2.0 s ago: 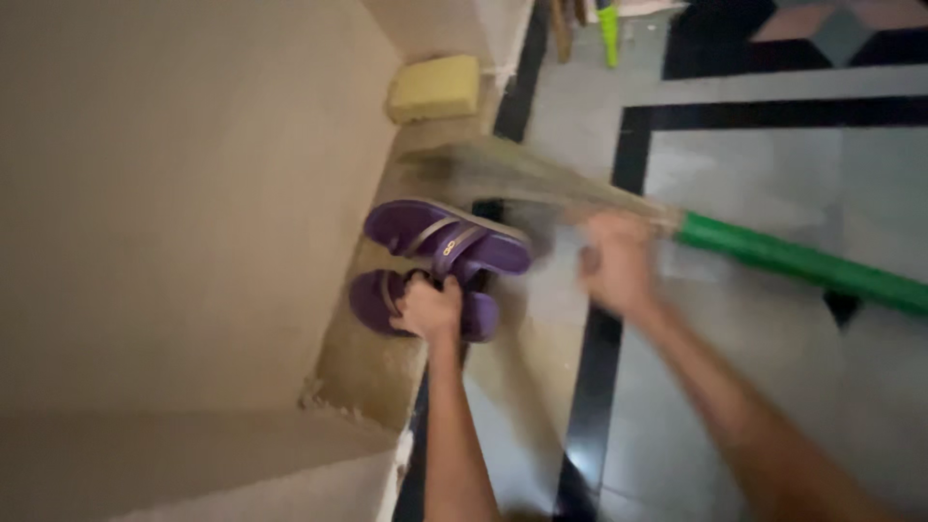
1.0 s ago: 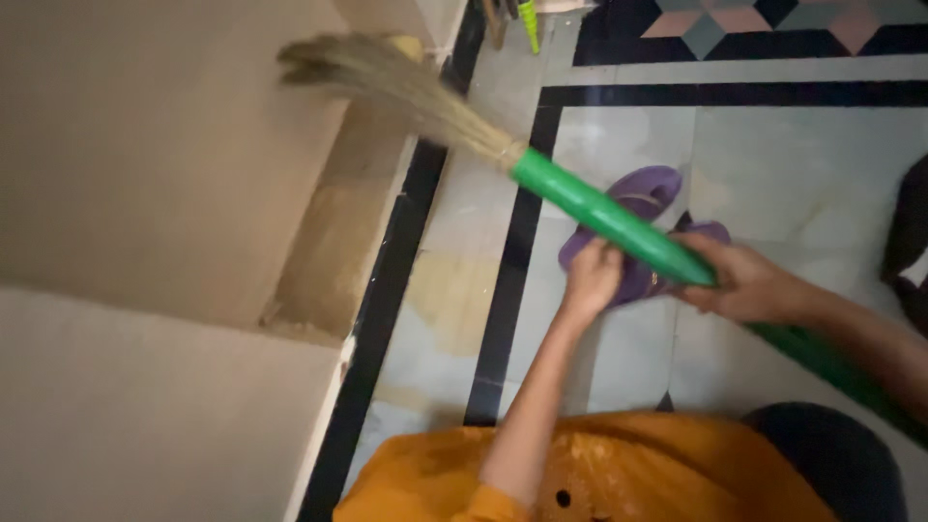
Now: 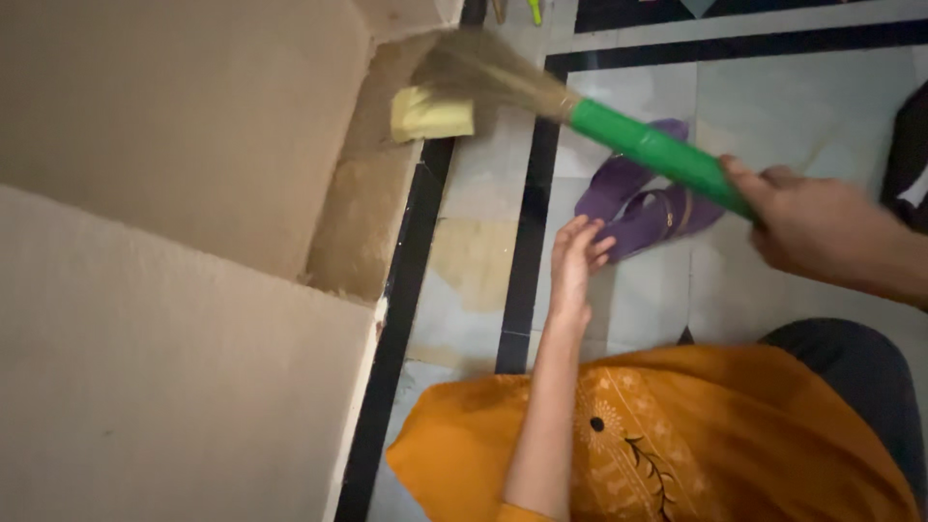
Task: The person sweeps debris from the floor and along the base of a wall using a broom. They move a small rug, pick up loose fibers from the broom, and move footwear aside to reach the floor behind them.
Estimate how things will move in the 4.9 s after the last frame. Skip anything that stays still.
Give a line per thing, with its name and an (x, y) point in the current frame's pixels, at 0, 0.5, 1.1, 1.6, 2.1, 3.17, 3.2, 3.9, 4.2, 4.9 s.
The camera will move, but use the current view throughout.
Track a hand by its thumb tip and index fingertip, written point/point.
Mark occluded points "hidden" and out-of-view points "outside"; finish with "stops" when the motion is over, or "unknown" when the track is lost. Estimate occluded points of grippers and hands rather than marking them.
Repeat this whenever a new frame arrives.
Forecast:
grass broom with green handle: (616, 132) (507, 279) (497, 232) (585, 172) (449, 227) (474, 217) (467, 223) (479, 176) (470, 169) (466, 139)
yellow sponge block: (434, 115) (461, 123) (461, 123) (492, 122) (571, 109) stops
left hand: (591, 227)/(585, 217) (559, 287)/(564, 274) (553, 265)/(558, 253) (631, 218)/(640, 214) (483, 241)/(495, 235) (573, 333)/(577, 316) (571, 334)/(576, 317) (570, 373)/(561, 337) (586, 368)/(583, 346) (572, 362)/(564, 322)
right hand: (758, 226)/(727, 156) (672, 367)/(608, 302) (598, 341)/(571, 271) (664, 319)/(668, 234) (545, 334)/(516, 261) (547, 310)/(530, 251) (543, 313)/(521, 253) (492, 263)/(501, 215) (499, 241)/(498, 206) (484, 242)/(488, 194)

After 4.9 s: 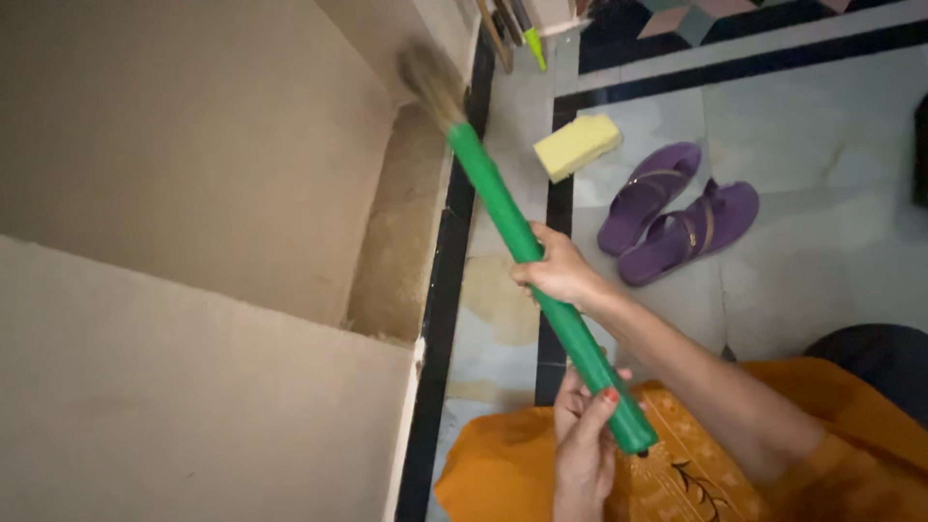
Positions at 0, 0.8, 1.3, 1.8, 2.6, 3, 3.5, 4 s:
grass broom with green handle: (489, 184) (384, 38) (492, 194) (400, 53) (507, 174) outside (544, 155) (491, 99)
left hand: (607, 383)/(596, 345) (537, 240)/(511, 224) (604, 301)/(583, 289) (597, 286)/(548, 255) (637, 312)/(602, 300) (647, 233)/(593, 212) (683, 305)/(648, 286) (660, 315)/(609, 288)
right hand: (513, 273)/(513, 229) (470, 201)/(475, 131) (546, 273)/(546, 230) (507, 240)/(518, 170) (566, 274)/(569, 240) (540, 162)/(560, 93) (595, 253)/(604, 234) (569, 254)/(571, 203)

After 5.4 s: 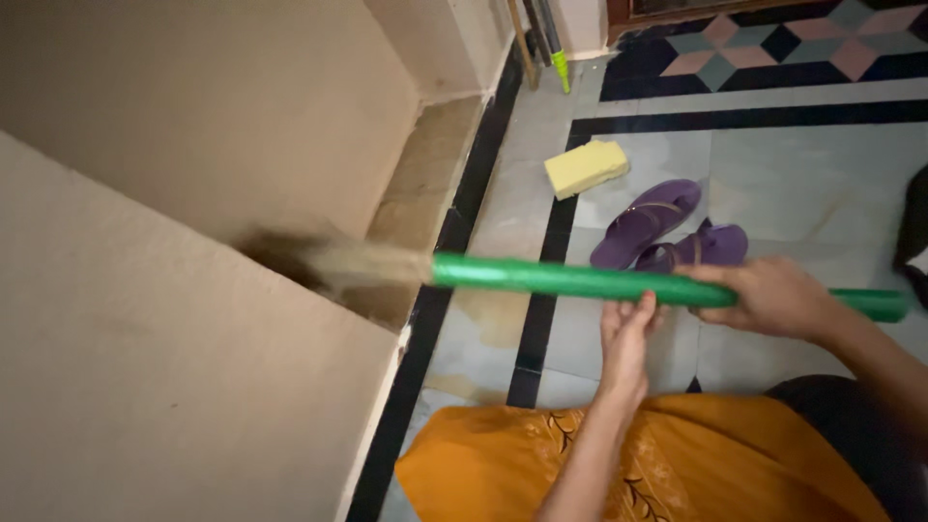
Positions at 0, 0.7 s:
left hand: (648, 292)/(636, 278) (595, 303)/(578, 301)
right hand: (695, 320)/(671, 274) (621, 336)/(633, 325)

